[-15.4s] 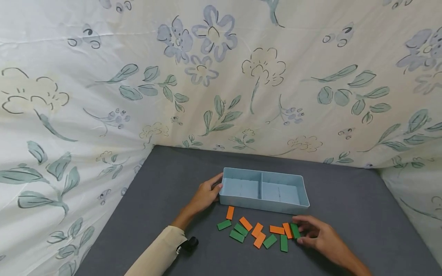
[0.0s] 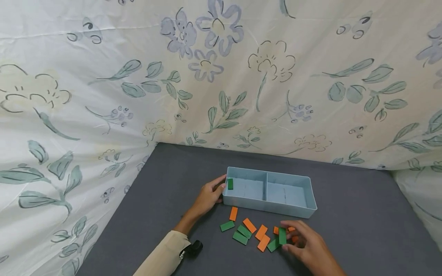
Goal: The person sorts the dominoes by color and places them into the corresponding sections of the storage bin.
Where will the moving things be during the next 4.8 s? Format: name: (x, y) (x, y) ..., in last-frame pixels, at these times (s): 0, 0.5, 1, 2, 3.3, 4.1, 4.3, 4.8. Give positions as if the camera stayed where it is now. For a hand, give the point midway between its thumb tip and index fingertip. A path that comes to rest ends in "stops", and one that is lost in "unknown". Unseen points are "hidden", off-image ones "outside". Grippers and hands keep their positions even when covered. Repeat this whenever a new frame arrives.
green domino: (282, 236) (277, 222) (270, 212) (256, 196) (246, 184) (242, 182) (240, 183) (238, 184)
right hand: (282, 237) (278, 224) (272, 213) (259, 196) (248, 183) (244, 180) (242, 180) (240, 182)

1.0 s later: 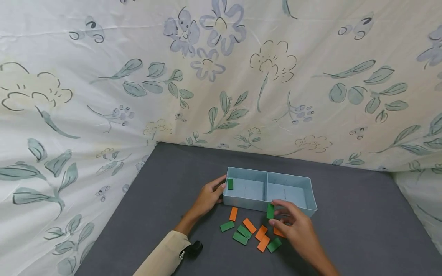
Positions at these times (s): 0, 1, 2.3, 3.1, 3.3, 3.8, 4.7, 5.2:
green domino: (270, 212) (256, 195) (246, 183) (242, 181) (240, 182) stops
right hand: (272, 213) (259, 196) (248, 183) (244, 180) (242, 180) (240, 181) stops

